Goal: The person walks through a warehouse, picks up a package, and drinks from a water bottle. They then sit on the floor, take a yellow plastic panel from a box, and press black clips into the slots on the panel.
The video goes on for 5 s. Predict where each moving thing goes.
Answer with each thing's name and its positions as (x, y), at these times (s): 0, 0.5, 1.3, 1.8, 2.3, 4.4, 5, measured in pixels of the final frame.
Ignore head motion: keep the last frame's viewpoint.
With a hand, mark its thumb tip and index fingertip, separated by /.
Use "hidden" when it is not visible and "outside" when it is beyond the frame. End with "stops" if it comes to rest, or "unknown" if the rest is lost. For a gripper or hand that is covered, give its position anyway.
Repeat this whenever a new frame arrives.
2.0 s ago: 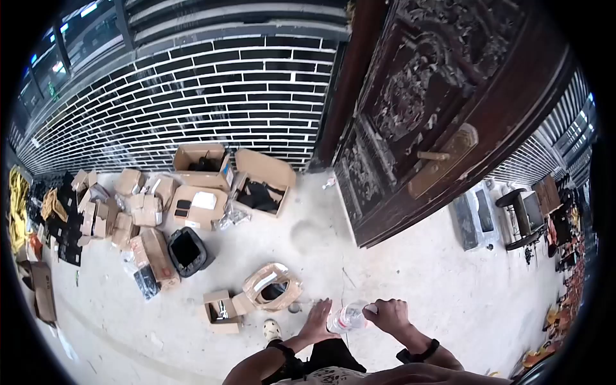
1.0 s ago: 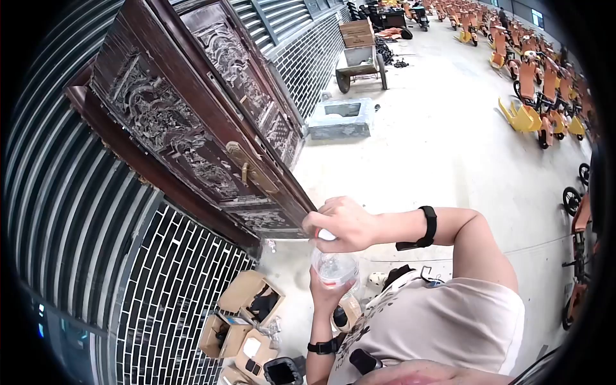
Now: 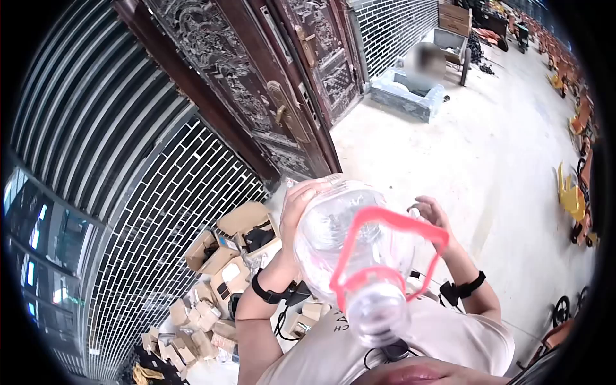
large clear water bottle with red handle: (354, 252) (361, 236) (398, 161) (398, 159) (384, 166) (370, 171) (347, 176)
left hand: (333, 215)/(315, 186) (330, 167)/(282, 151) (375, 48)/outside (348, 43)/outside (351, 64)/outside (346, 76)/(181, 7) (331, 78)/(172, 27)
right hand: (419, 216)/(418, 197) (421, 221)/(418, 204) (418, 228)/(417, 211) (415, 230)/(414, 214) unknown

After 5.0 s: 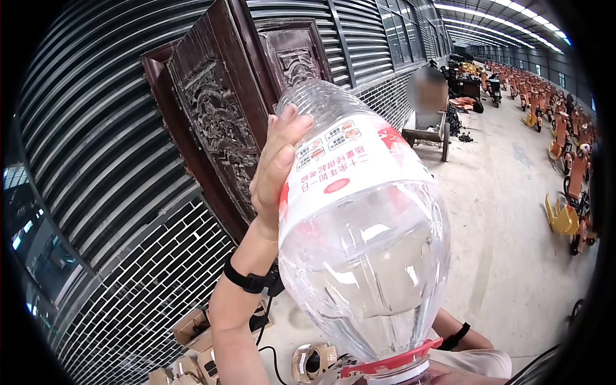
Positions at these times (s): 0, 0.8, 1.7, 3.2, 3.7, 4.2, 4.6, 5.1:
large clear water bottle with red handle: (361, 223) (350, 265) (357, 309) (310, 306) (329, 303) stops
white bottle cap: hidden (424, 258) (362, 279) (307, 289) (318, 293) (325, 295) stops
left hand: (347, 176)/(292, 142) (340, 268)/(315, 233) (352, 329)/(337, 298) (318, 323)/(297, 310) outside (385, 383)/outside outside outside
right hand: (397, 296)/(394, 284) (427, 260)/(424, 249) (374, 285)/(363, 276) (305, 293)/(300, 289) (328, 299)/(325, 293) (331, 297)/(329, 288) (340, 309)/(341, 302) outside

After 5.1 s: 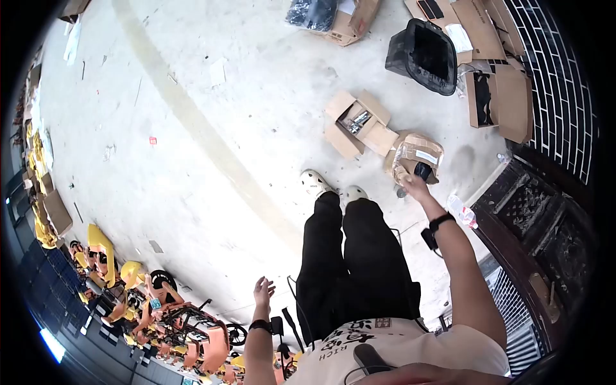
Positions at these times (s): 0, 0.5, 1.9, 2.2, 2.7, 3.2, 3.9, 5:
black plastic-wrapped package: (312, 13) (312, 13) outside hidden hidden hidden hidden hidden
left hand: (266, 277)/(265, 274) (251, 103)/(248, 103) outside unknown
right hand: (402, 179)/(404, 179) (324, 14)/(338, 20) outside unknown

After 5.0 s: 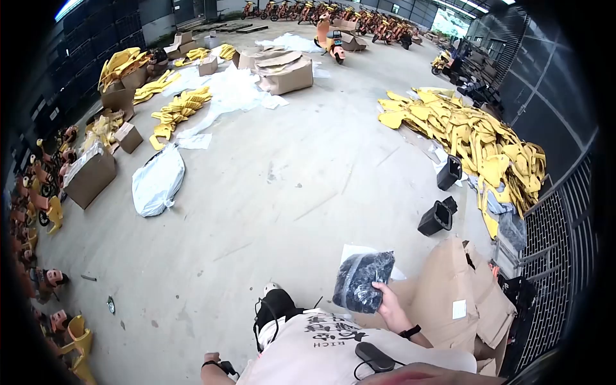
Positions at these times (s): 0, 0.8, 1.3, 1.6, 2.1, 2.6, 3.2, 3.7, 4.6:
black plastic-wrapped package: (363, 280) (370, 138) (363, 99) (362, 89) (358, 69) (355, 57) (349, 44) (325, 26) (303, 22)
left hand: (219, 349)/(218, 349) (296, 100)/(294, 101) (267, 122)/(264, 126) (309, 59)/(306, 61) (303, 70)/(301, 73) (310, 49)/(308, 51) (308, 49)/(307, 51) (300, 37)/(299, 38) (289, 37)/(289, 39)
right hand: (374, 283)/(369, 279) (377, 135)/(374, 136) (370, 96)/(367, 99) (366, 87)/(364, 90) unknown

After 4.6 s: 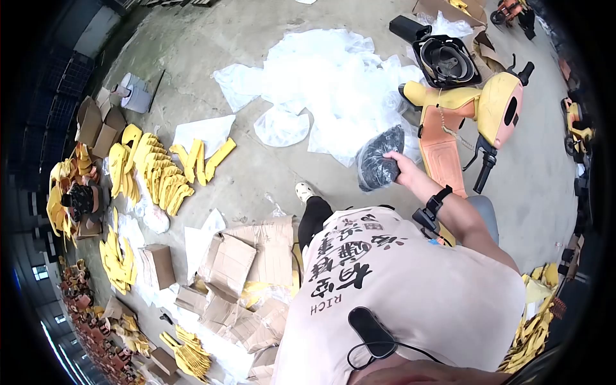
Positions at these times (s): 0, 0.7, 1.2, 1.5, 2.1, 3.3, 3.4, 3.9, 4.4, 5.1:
black plastic-wrapped package: (379, 159) (353, 90) (348, 46) (348, 36) (399, 11) (406, 13) (418, 18) (434, 41) (436, 70) (431, 75)
left hand: (299, 297)/(300, 297) (217, 93)/(217, 97) (229, 57)/(230, 62) outside outside outside outside outside (426, 14)/(424, 14) (436, 31)/(436, 32)
right hand: (384, 153)/(380, 153) (361, 84)/(358, 87) (358, 43)/(356, 45) (356, 34)/(355, 37) (402, 11)/(400, 14) (409, 14)/(406, 17) (421, 18)/(418, 21) (436, 41)/(434, 43) (439, 74)/(439, 76) (423, 61)/(421, 62)

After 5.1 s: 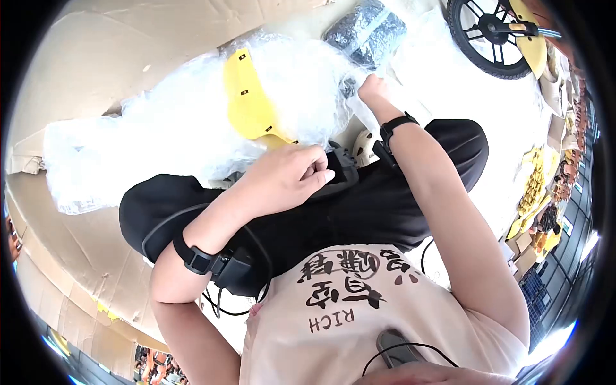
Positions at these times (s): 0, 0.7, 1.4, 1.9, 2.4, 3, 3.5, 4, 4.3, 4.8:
small clear plastic bag: (361, 94) (379, 104) (450, 123) (442, 125) (410, 94) (496, 145) (514, 113) (517, 120) (531, 169) hidden
handful of black clips: (348, 88) (368, 103) (361, 105) (374, 81) (378, 80) (382, 80) (446, 176) (469, 194) (474, 208) (464, 202)
left hand: (327, 170)/(315, 165) (331, 113)/(328, 116) (317, 51)/(389, 51) (321, 35)/(398, 40) (392, 97)/(336, 49) (361, 63)/(359, 40) (334, 18)/(370, 6) (440, 80)/(421, 54) (449, 140)/(439, 115) (283, 350)/(287, 340)
right hand: (367, 85)/(368, 86) (363, 109)/(381, 81) (390, 123)/(393, 82) (378, 79)/(373, 81) (376, 56)/(353, 40) (405, 62)/(392, 51) (479, 157)/(463, 145) (495, 182)/(485, 170) (499, 195)/(493, 189) (497, 185)/(480, 178)

